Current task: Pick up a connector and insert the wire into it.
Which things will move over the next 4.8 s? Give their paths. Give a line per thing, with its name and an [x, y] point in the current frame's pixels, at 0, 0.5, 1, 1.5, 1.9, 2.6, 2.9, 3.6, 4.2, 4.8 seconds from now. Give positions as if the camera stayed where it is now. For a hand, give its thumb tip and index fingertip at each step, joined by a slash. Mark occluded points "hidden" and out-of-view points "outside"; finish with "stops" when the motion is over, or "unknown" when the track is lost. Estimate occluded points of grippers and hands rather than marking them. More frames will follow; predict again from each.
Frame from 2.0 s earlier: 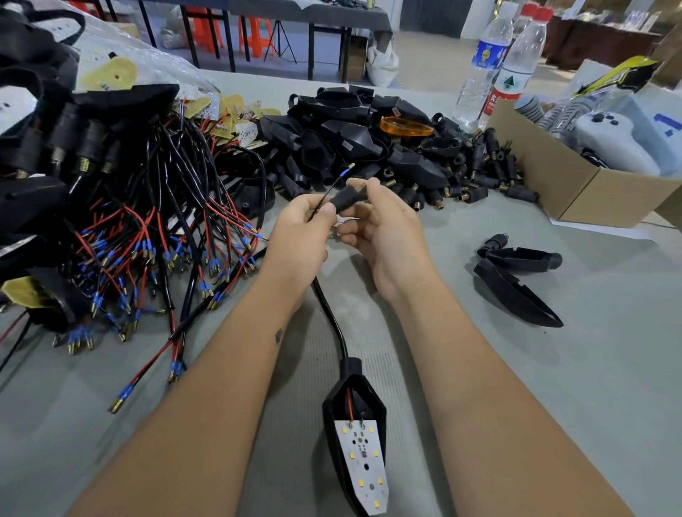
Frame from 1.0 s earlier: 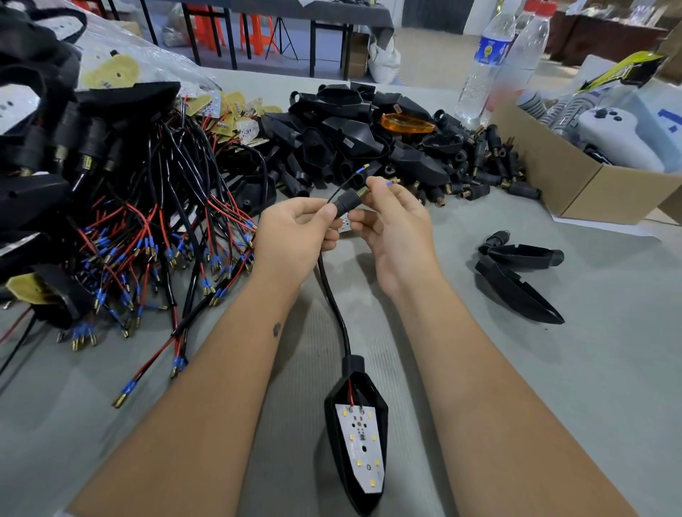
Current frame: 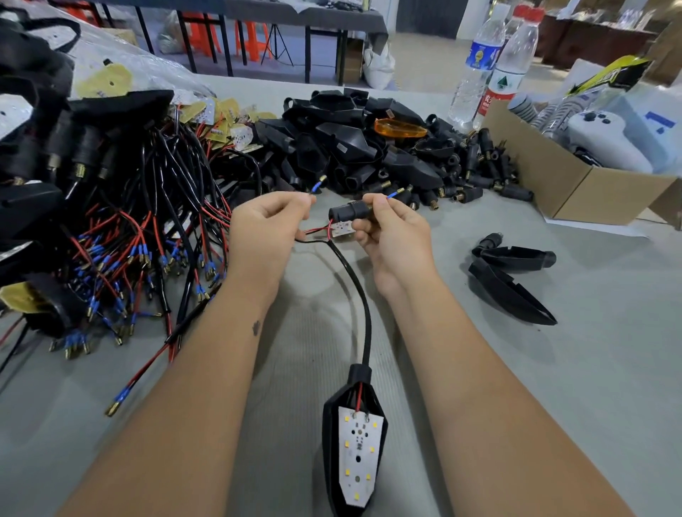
black LED lamp housing with cable: [355, 446] [355, 434] [353, 420] [355, 424] [355, 424] [355, 422] [356, 425] [356, 415] stops
left hand: [303, 196]/[317, 195] [284, 179]/[312, 190] [281, 174]/[294, 192] [296, 187]/[290, 207] [290, 184]/[288, 206] [304, 203]/[317, 210] [312, 202]/[319, 203] [315, 202]/[323, 207] [314, 200]/[323, 205] [319, 207]/[327, 218]

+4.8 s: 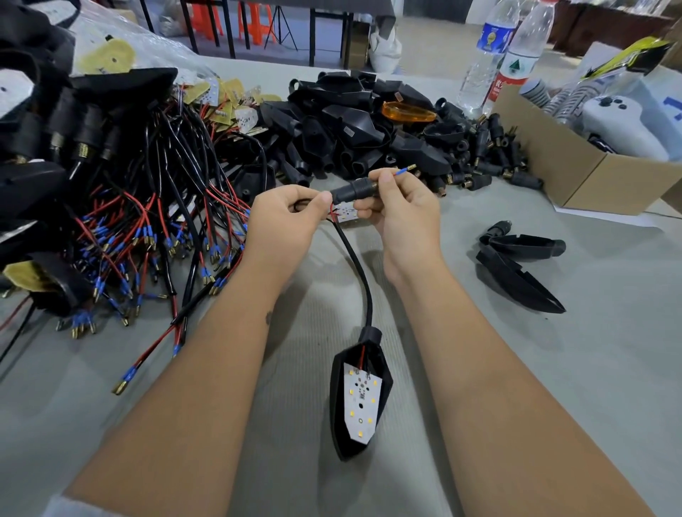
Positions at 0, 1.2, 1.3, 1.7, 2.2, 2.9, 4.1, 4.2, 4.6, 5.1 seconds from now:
black LED lamp housing with cable: [360, 397] [359, 396] [358, 397] [359, 397] [358, 396] [358, 398] [346, 367] [332, 368] [303, 366] [302, 360]
black cylindrical connector with brass thread: [354, 191] [355, 190] [350, 192] [347, 193] [347, 194] [349, 195] [379, 195] [379, 195] [367, 199] [362, 197]
left hand: [325, 191]/[333, 203] [312, 189]/[324, 194] [319, 192]/[329, 206] [321, 190]/[328, 195] [318, 202]/[321, 192] [333, 207]/[339, 204] [337, 211]/[347, 201] [335, 208]/[346, 200] [343, 211]/[343, 201] [340, 207]/[341, 209]
right hand: [384, 178]/[369, 179] [384, 181]/[372, 181] [380, 180]/[366, 180] [359, 186]/[359, 180] [360, 188]/[363, 180] [362, 186]/[366, 179] [416, 168]/[381, 185] [413, 168]/[379, 186] [419, 172]/[386, 183] [375, 177]/[372, 182]

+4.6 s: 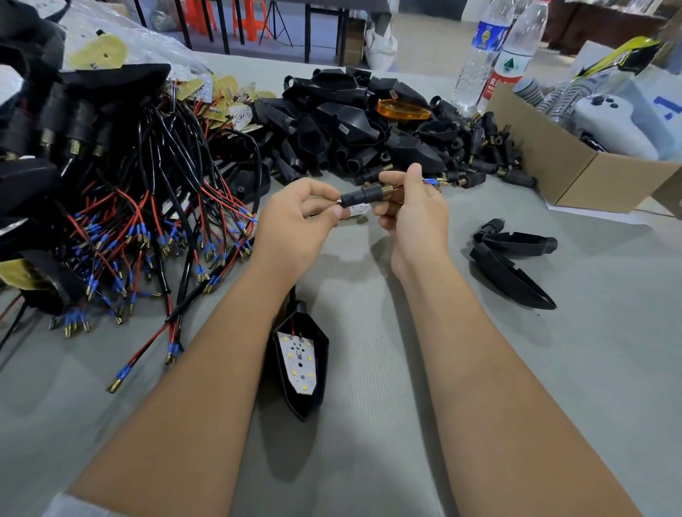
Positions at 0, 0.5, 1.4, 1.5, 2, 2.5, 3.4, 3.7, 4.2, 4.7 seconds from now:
black LED lamp housing with cable: [299, 362] [298, 357] [298, 349] [297, 350] [296, 345] [304, 318] [314, 290] [312, 292] [305, 271] [305, 254]
black cylindrical connector with brass thread: [362, 196] [357, 194] [349, 191] [348, 192] [370, 190] [377, 191] [355, 195] [356, 197] [358, 212] [344, 191]
left hand: [339, 208]/[339, 198] [335, 204]/[337, 206] [324, 199]/[315, 191] [327, 199]/[321, 195] [340, 211]/[349, 222] [341, 219]/[349, 236] [346, 204]/[342, 185] [349, 208]/[357, 209] [349, 221]/[352, 234] [333, 196]/[345, 210]
right hand: [414, 170]/[381, 180] [371, 174]/[367, 179] [359, 179]/[359, 177] [354, 181]/[350, 182] [377, 167]/[369, 183] [383, 167]/[375, 184] [348, 172]/[345, 195] [366, 166]/[346, 183] [404, 161]/[380, 171] [332, 180]/[324, 195]

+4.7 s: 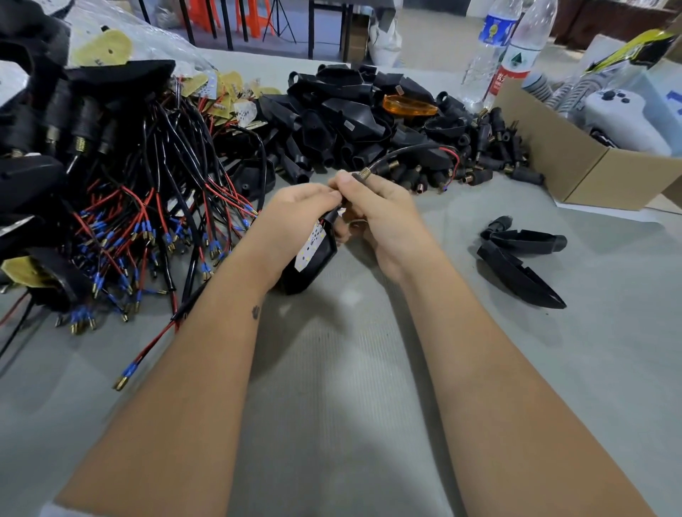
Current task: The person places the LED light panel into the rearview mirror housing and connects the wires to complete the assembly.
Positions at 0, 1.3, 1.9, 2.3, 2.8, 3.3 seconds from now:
black LED lamp housing with cable: [310, 253] [262, 151] [173, 8] outside outside hidden
black cylindrical connector with brass thread: [350, 189] [335, 176] [264, 82] outside hidden hidden
left hand: [338, 194]/[351, 208] [324, 179]/[341, 180] [266, 61]/[279, 74] outside outside outside
right hand: [338, 178]/[330, 193] [340, 174]/[328, 173] [293, 175]/[303, 131] [6, 156]/[80, 208] outside [169, 122]/[145, 137]

